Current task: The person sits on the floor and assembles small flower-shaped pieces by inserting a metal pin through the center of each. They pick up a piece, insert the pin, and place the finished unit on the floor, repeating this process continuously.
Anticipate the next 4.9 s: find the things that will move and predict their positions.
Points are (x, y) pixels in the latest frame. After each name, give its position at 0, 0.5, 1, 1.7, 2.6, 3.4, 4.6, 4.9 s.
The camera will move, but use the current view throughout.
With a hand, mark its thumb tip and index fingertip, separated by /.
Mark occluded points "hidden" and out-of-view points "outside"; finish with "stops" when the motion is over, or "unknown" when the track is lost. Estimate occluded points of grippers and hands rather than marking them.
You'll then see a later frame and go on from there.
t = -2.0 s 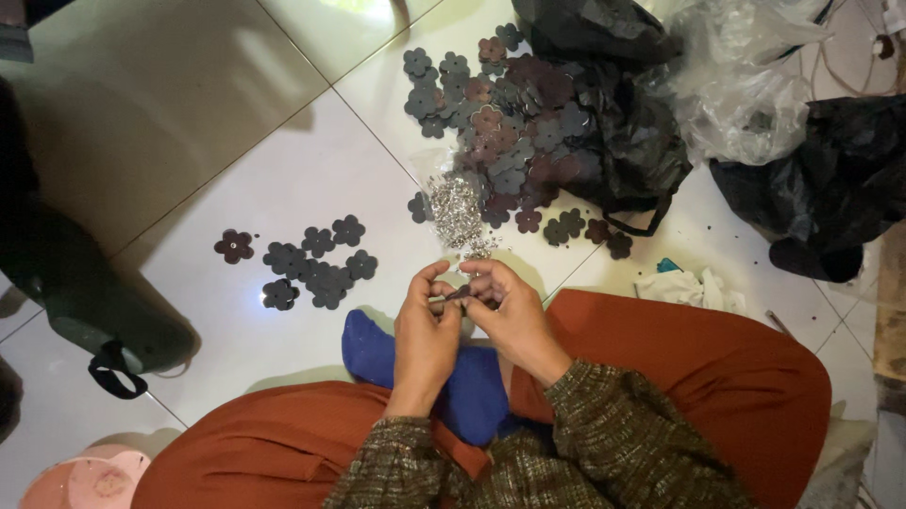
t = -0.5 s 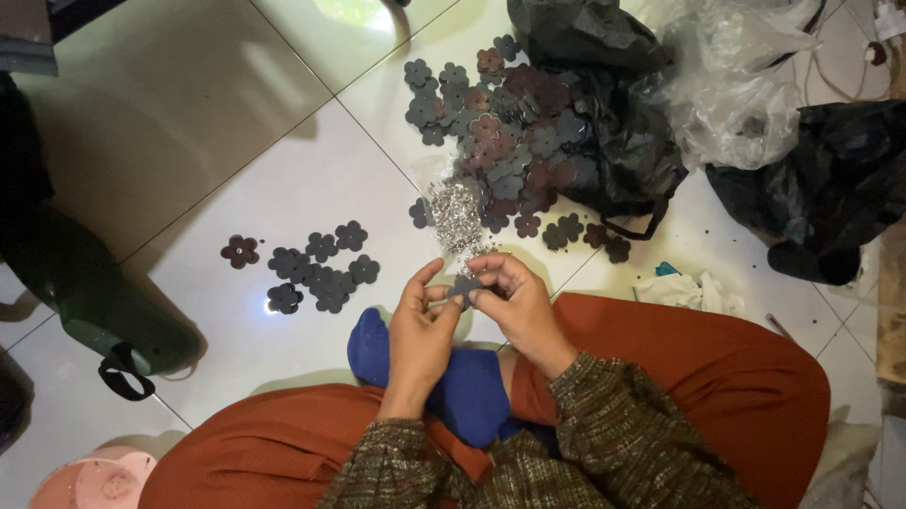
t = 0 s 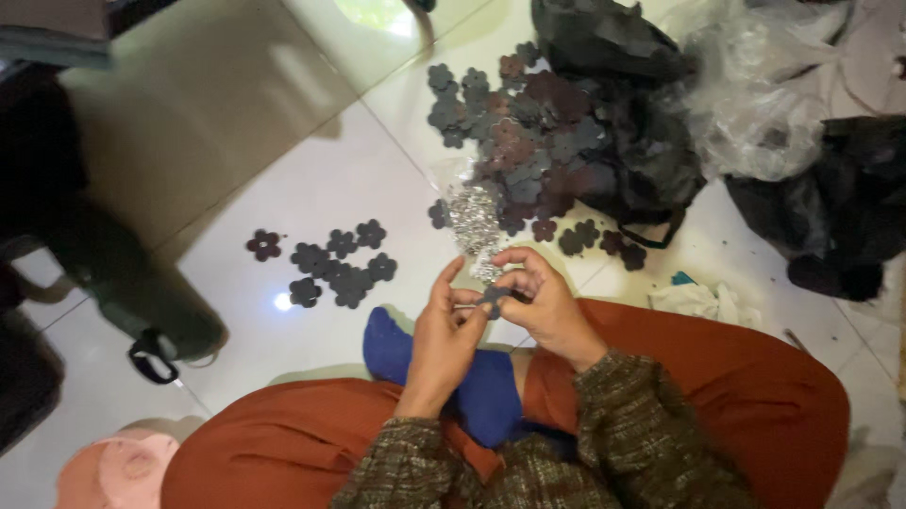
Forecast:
dark grey flower piece: (494, 298) (489, 301) (235, 281) (246, 292) stops
grey and brown flower piece: (571, 243) (571, 243) (571, 243) (571, 243) (519, 286) (494, 295) (461, 285) (464, 288)
left hand: (483, 309)/(461, 259) (484, 305)/(457, 255) (228, 268)/(194, 265) (165, 301)/(151, 309) (477, 294)/(483, 273) (491, 312)/(479, 271) (450, 294)/(443, 264) (456, 296)/(449, 265)
right hand: (497, 302)/(495, 263) (495, 305)/(490, 262) (537, 258)/(545, 227) (576, 247)/(576, 233) (529, 299)/(532, 293) (506, 302)/(506, 292) (485, 291)/(482, 282) (475, 298)/(469, 284)

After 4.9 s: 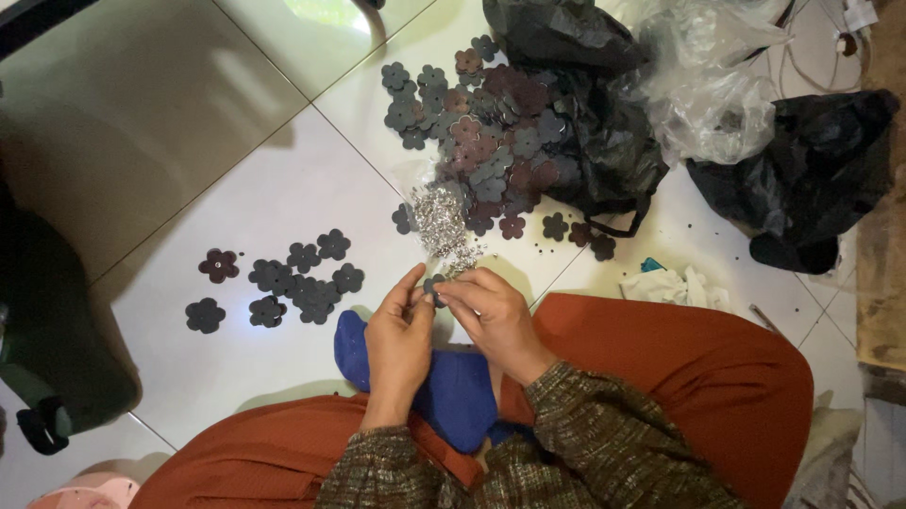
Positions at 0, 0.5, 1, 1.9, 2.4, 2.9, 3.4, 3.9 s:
grey and brown flower piece: (435, 290) (438, 291) (436, 288) (440, 285) (448, 288) (452, 297) (459, 302) (451, 299)
left hand: (428, 297)/(419, 267) (432, 299)/(423, 265) (423, 297)/(424, 273) (431, 296)/(407, 255) (435, 301)/(406, 250) (446, 309)/(411, 251) (446, 314)/(429, 250) (445, 309)/(417, 251)
right hand: (446, 300)/(440, 285) (447, 297)/(445, 286) (458, 282)/(455, 275) (450, 291)/(447, 285) (449, 294)/(457, 275) (456, 306)/(453, 273) (459, 306)/(453, 274) (453, 303)/(452, 255)

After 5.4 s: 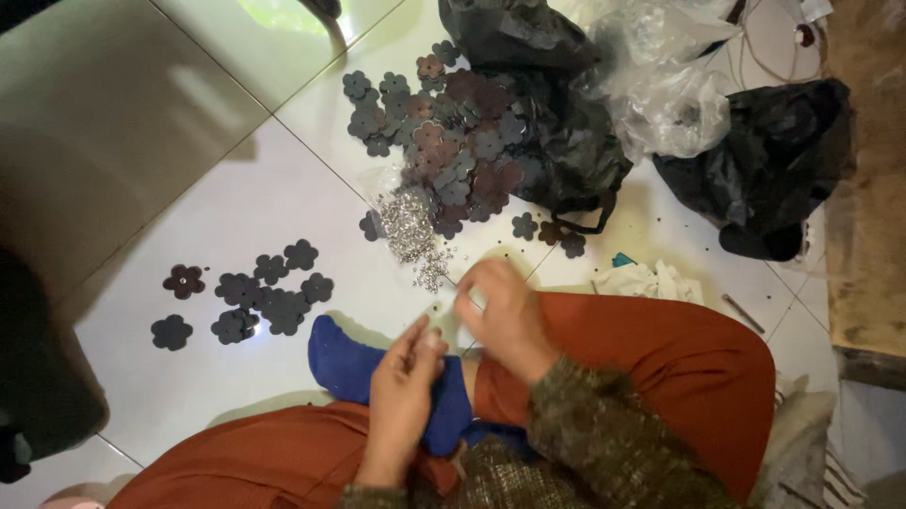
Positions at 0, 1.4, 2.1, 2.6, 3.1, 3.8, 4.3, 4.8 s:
left hand: (433, 336)/(426, 317) (407, 314)/(395, 286) (411, 315)/(403, 286) (418, 318)/(408, 286) (416, 320)/(404, 283) (397, 302)/(387, 284) (406, 313)/(381, 278) (414, 316)/(375, 262)
right hand: (463, 292)/(467, 292) (429, 311)/(425, 302) (425, 311)/(422, 304) (426, 311)/(430, 295) (429, 317)/(422, 293) (418, 316)/(400, 277) (420, 307)/(416, 258) (426, 312)/(421, 253)

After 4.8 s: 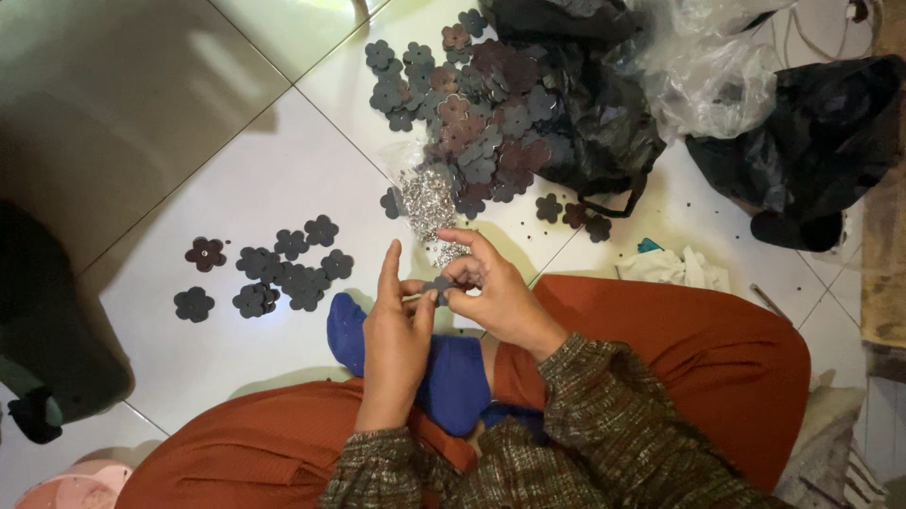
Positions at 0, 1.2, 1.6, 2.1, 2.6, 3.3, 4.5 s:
reddish-brown flower piece: (440, 288) (379, 268) (280, 276) stops
dark grey flower piece: (548, 208) hidden (540, 212) (454, 275) (452, 283) (419, 273) (424, 274)
left hand: (430, 297)/(392, 241) (379, 288)/(324, 252) (270, 290)/(223, 275) (449, 284)/(439, 261) (442, 280)/(443, 277) (412, 276)/(411, 262) (425, 282)/(421, 260)
right hand: (443, 292)/(440, 233) (519, 221)/(527, 195) (528, 220)/(548, 197) (464, 270)/(450, 266) (463, 264)/(449, 249) (488, 252)/(487, 246) (439, 281)/(436, 266)

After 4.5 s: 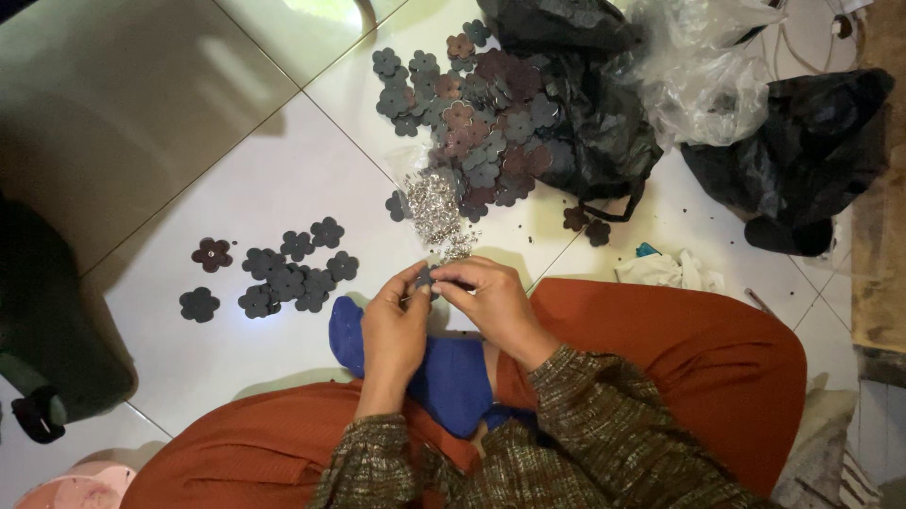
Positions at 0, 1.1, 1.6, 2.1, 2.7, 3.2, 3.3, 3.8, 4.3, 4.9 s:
dark grey flower piece: (425, 279) (425, 272) (427, 276) (441, 277) (443, 285) (436, 285) (434, 281) (438, 279) (446, 292) (286, 281)
left hand: (424, 288)/(420, 265) (427, 283)/(405, 252) (424, 284)/(411, 247) (427, 288)/(418, 241) (430, 296)/(417, 239) (419, 277)/(405, 254) (419, 279)/(397, 250) (430, 288)/(405, 246) (432, 297)/(417, 244) (282, 287)/(236, 265)
right hand: (438, 287)/(436, 272) (446, 277)/(440, 267) (441, 282)/(435, 271) (441, 282)/(448, 269) (443, 290)/(441, 268) (443, 284)/(429, 251) (445, 284)/(430, 244) (445, 283)/(449, 231) (451, 293)/(446, 242) (549, 226)/(548, 214)

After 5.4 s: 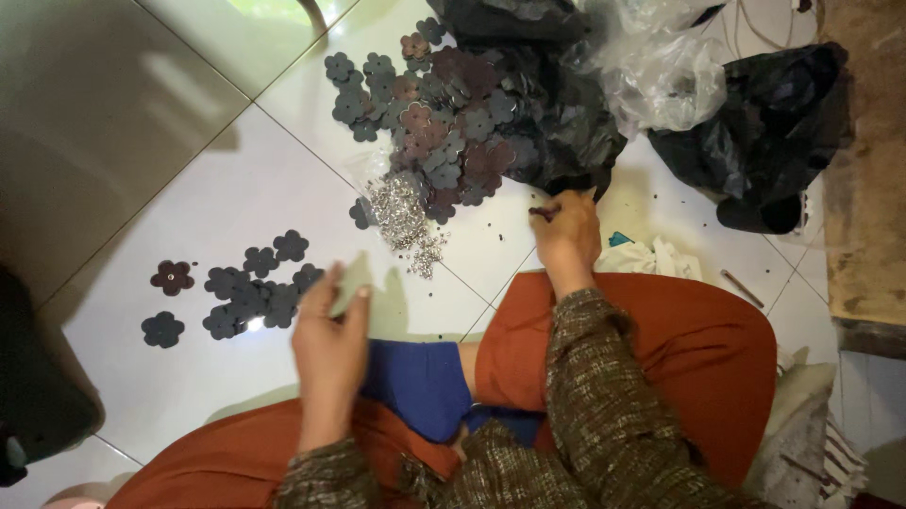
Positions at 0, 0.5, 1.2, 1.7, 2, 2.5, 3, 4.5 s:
dark brown flower piece: (545, 212) (422, 287) (384, 278) (387, 279) (385, 278) (390, 278) (391, 280) (407, 287)
left hand: (364, 295)/(337, 271) (404, 290)/(405, 284) (380, 281)/(379, 274) (380, 277)/(379, 267) (380, 282)/(382, 269) (389, 281)/(389, 262) (390, 285)/(390, 267) (399, 297)/(389, 259)
right hand: (532, 217)/(550, 205) (437, 267)/(417, 267) (445, 281)/(448, 272) (436, 275)/(441, 269) (412, 281)/(407, 271) (408, 288)/(402, 277) (407, 285)/(402, 274) (414, 289)/(407, 259)

